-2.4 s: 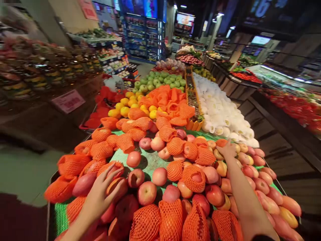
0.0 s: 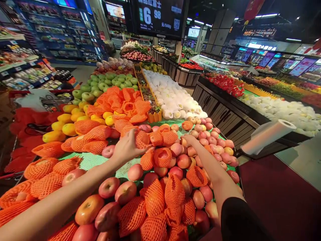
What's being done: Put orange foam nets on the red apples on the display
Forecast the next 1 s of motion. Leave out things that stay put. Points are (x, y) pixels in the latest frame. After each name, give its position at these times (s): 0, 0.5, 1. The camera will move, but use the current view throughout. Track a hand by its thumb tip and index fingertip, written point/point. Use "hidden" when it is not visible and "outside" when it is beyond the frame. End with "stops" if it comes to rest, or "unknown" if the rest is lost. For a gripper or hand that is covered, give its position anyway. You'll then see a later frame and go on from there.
yellowish apple: (185, 141) (230, 186) (206, 166)
left hand: (148, 147)/(138, 131) (186, 143)/(185, 132) (211, 177)/(207, 160)
right hand: (184, 141)/(183, 135) (238, 188)/(228, 175) (193, 179)/(205, 160)

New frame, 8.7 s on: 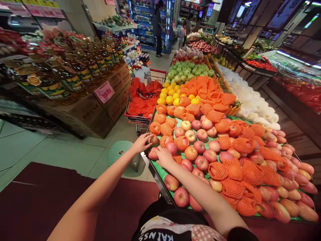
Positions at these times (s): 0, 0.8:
left hand: (151, 144)/(154, 136) (167, 154)/(171, 144)
right hand: (159, 159)/(156, 152) (166, 172)/(173, 157)

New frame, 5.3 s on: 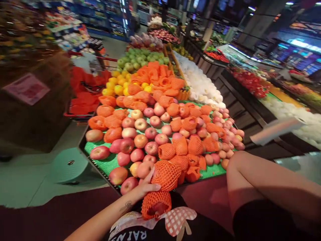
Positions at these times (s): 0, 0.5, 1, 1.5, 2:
apple wrapped in orange net: hidden (204, 178) (218, 179) (208, 171) (207, 171)
red apple in open orange net: hidden (200, 204) (225, 204) (225, 170) (216, 159)

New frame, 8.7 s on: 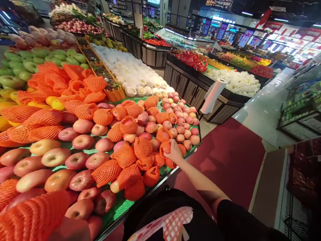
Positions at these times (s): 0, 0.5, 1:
right hand: (164, 153)/(167, 144) (170, 156)/(175, 143) (192, 148)/(192, 139)

